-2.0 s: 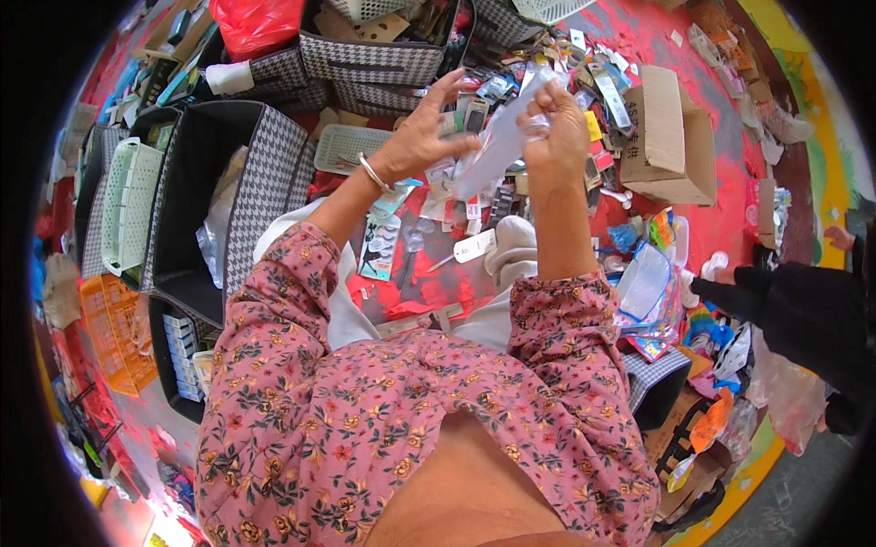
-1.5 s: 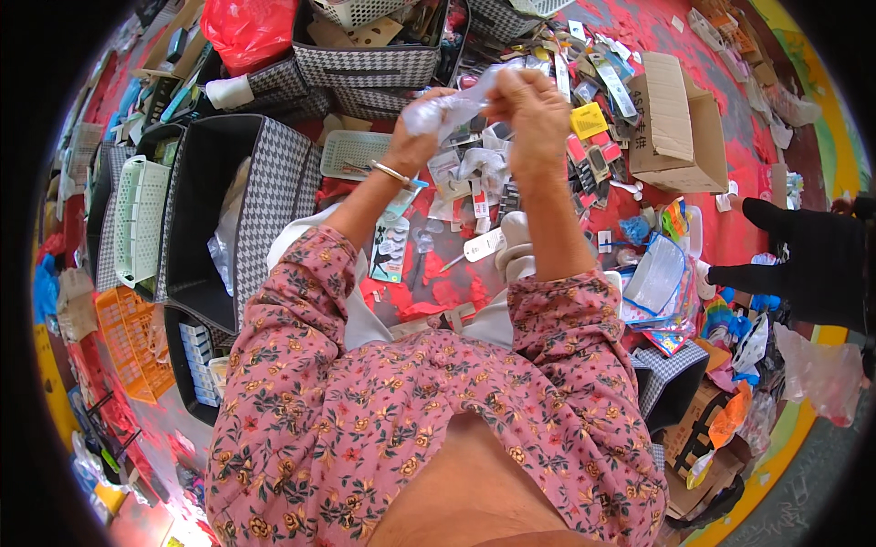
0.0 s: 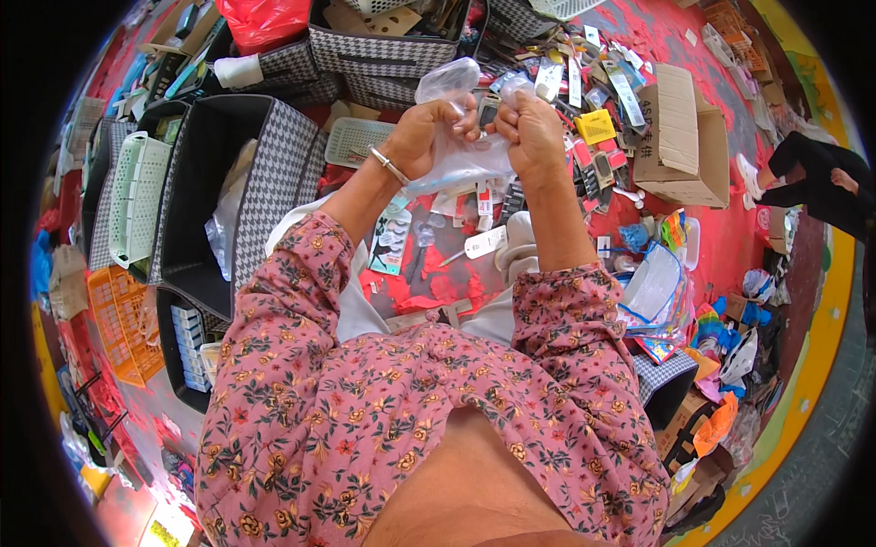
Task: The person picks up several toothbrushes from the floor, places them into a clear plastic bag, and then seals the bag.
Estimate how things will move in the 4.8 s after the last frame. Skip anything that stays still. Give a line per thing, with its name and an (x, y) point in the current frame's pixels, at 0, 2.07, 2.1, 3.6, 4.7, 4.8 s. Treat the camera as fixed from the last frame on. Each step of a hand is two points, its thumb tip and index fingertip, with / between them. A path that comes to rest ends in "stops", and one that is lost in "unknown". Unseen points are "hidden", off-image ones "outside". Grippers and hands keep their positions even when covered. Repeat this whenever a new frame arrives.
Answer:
clear plastic bag with red-striped contents: (463, 139) (460, 127) (460, 134) (447, 134) (456, 119) (456, 112)
left hand: (461, 108)/(478, 104) (467, 114)/(468, 115) (468, 115)/(468, 118) (459, 97)/(455, 105) (427, 78)/(431, 64) (416, 74)/(418, 59)
right hand: (514, 93)/(513, 104) (476, 107)/(473, 119) (477, 108)/(475, 120) (468, 111)/(466, 96) (501, 85)/(493, 87) (513, 83)/(505, 86)

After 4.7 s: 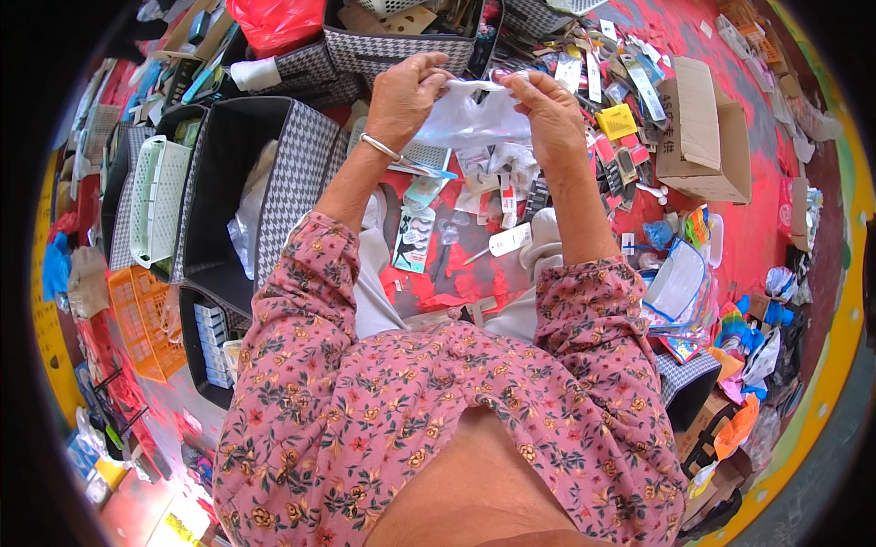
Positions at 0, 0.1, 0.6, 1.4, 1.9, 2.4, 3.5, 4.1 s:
clear plastic bag with red-striped contents: (474, 115) (473, 108) (467, 103) (509, 164) (497, 95) (463, 92) (648, 237) (577, 299)
left hand: (443, 75)/(446, 61) (431, 71)/(433, 57) (409, 80)/(413, 65) (508, 170)/(509, 178) (494, 114)/(500, 110) (476, 120)/(482, 111) (484, 125)/(487, 131) (448, 161)/(440, 164)
right hand: (517, 80)/(508, 82) (529, 78)/(521, 81) (566, 74)/(560, 73) (577, 62)/(571, 68) (587, 78)/(577, 70) (470, 106)/(480, 111) (687, 222)/(680, 216) (588, 303)/(582, 305)

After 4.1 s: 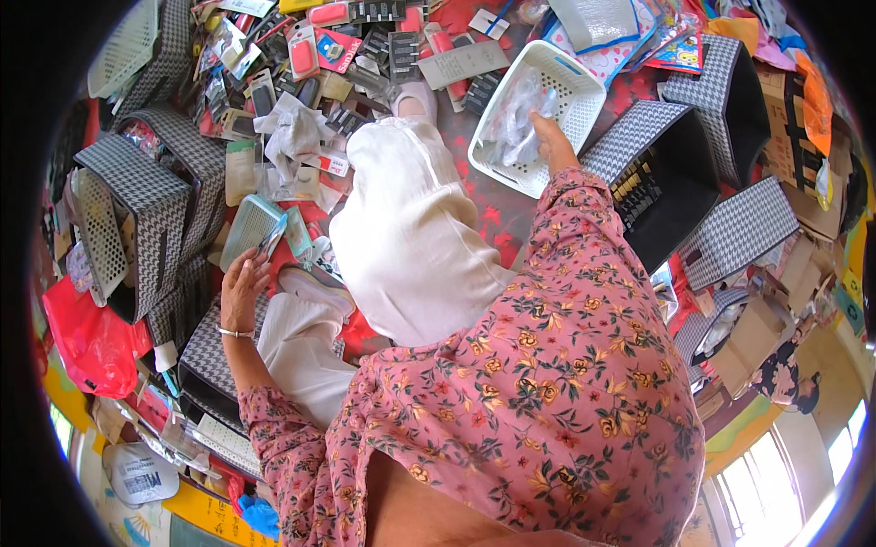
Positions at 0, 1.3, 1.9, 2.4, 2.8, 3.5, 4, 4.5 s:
light blue toothbrush: (281, 220) (281, 220) (281, 220) (243, 200) (190, 312) (207, 339) (210, 340) (213, 320)
bunch of pink and blue toothbrushes: (247, 269) (247, 269) (247, 269) (247, 269) (247, 269) (247, 269) (248, 264) (177, 332)
left hand: (246, 260)/(256, 250) (173, 330)/(168, 322) (174, 335)/(171, 322) (174, 319)/(172, 307) (173, 312)/(178, 301) (177, 349)/(177, 335) (180, 345)/(180, 336) (184, 329)/(183, 316)
right hand: (532, 112)/(534, 115) (288, 183)/(291, 175) (305, 192)/(309, 184) (270, 216)/(276, 217) (225, 296)/(238, 304) (298, 213)/(298, 204) (294, 224)/(296, 214) (241, 244)/(248, 249)

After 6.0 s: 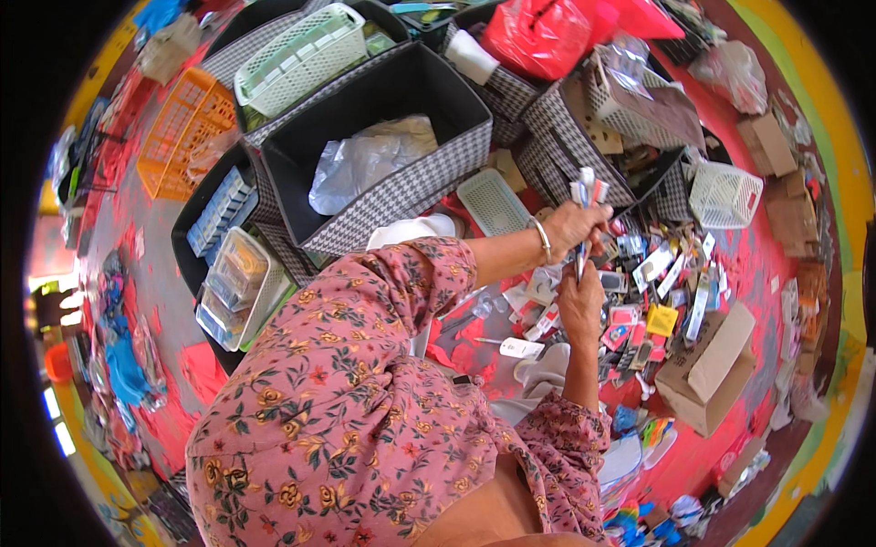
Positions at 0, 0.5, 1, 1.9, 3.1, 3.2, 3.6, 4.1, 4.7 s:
bunch of pink and blue toothbrushes: (584, 219) (599, 247) (625, 285) (638, 298) (632, 333) (617, 317) (580, 288) (617, 283) (659, 320)
empty clear plastic bag: (359, 167) (359, 167) (365, 164) (326, 160) (341, 143) (317, 142) (361, 110) (500, 146) (599, 268)
left hand: (608, 208)/(602, 229) (625, 250)/(615, 256) (376, 162)/(356, 170) (310, 145)/(300, 148) (321, 111)/(313, 110) (292, 110)/(280, 111) (323, 93)/(324, 90) (443, 112)/(471, 106) (578, 179)/(605, 229)
right hand: (572, 269)/(572, 272) (591, 257)/(589, 279) (634, 272)/(621, 286) (633, 277)/(620, 289) (575, 266)/(559, 279) (560, 254)/(547, 267) (578, 257)/(565, 268) (595, 250)/(576, 244) (636, 292)/(638, 293)

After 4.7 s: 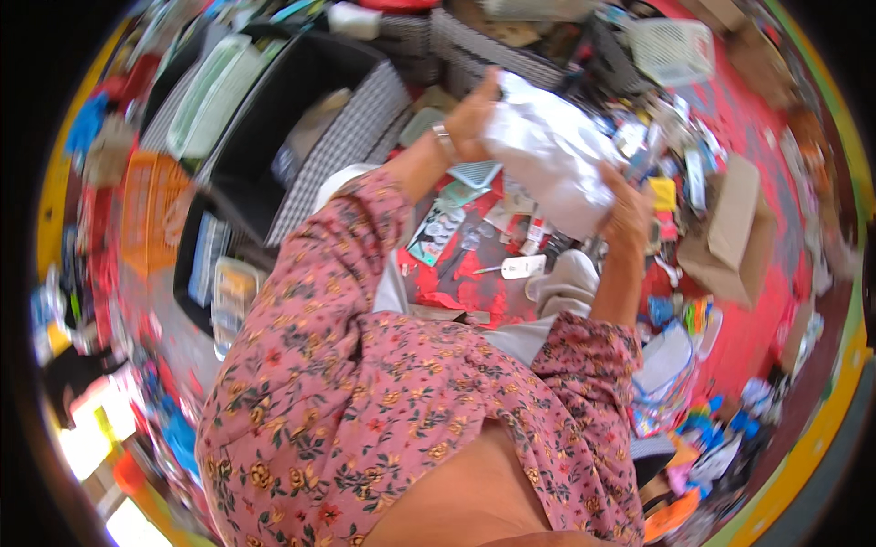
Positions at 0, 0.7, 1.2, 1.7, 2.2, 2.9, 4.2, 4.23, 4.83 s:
bunch of pink and blue toothbrushes: (632, 178) (587, 143) (606, 152) (627, 165) (655, 182) (662, 180) (639, 174) (642, 175) (642, 155)
empty clear plastic bag: (550, 150) (536, 163) (555, 174) (562, 158) (606, 138) (631, 139) (572, 152) (572, 150) (569, 139)
empty clear plastic bag: hidden hidden hidden hidden (513, 122) (278, 74) (315, 130) stops
left hand: (494, 73)/(545, 111) (550, 135)/(521, 148) (559, 151)/(564, 143) (554, 125)/(563, 128) (495, 87)/(502, 86) (235, 77)/(222, 67) (558, 107)/(557, 94) (558, 106)/(556, 93) (551, 90)/(549, 87)
right hand: (608, 166)/(614, 168) (559, 145)/(559, 149) (580, 157)/(580, 161) (603, 157)/(603, 158) (638, 164)/(639, 170) (659, 166)/(655, 173) (629, 162)/(617, 153) (636, 160)/(622, 153) (607, 150)/(607, 163)

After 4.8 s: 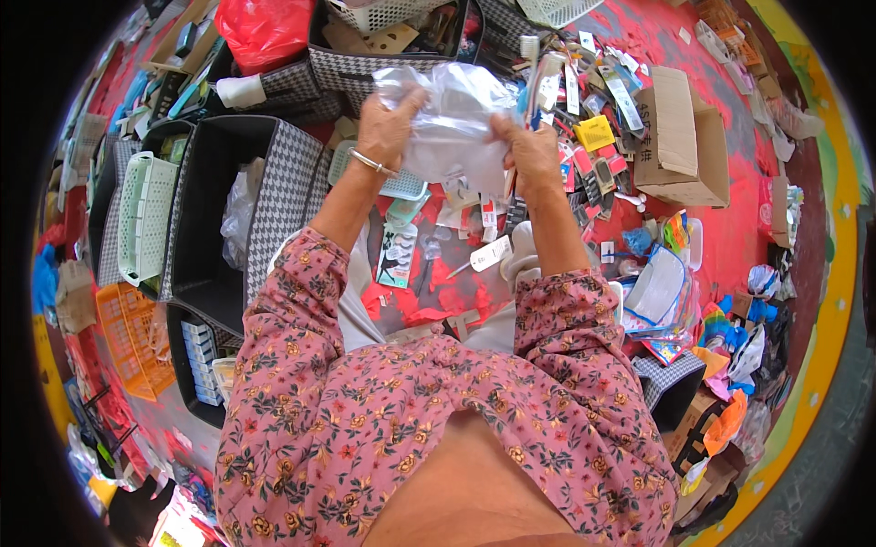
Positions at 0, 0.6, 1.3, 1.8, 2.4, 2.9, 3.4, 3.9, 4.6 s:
bunch of pink and blue toothbrushes: (531, 107) (563, 112) (501, 106) (555, 114) (558, 108) (561, 102) (520, 108) (514, 105) (601, 134)
empty clear plastic bag: (453, 126) (456, 114) (475, 153) (467, 134) (468, 169) (479, 158) (458, 159) (470, 160) (546, 90)
empty clear plastic bag: hidden hidden hidden hidden hidden (439, 167) (447, 116) (447, 116) (341, 94)
left hand: (416, 90)/(414, 87) (366, 67)/(369, 69) (480, 133)/(489, 135) (433, 108)/(451, 103) (452, 104)/(467, 107) (461, 130)/(469, 135) (466, 125)/(468, 130) (450, 126)/(461, 139) (271, 89)/(279, 86)
right hand: (493, 119)/(500, 131) (534, 105)/(535, 109) (479, 123)/(473, 120) (527, 109)/(526, 116) (508, 110)/(520, 123) (533, 110)/(538, 119) (487, 114)/(492, 129) (483, 125)/(488, 126) (585, 109)/(586, 112)

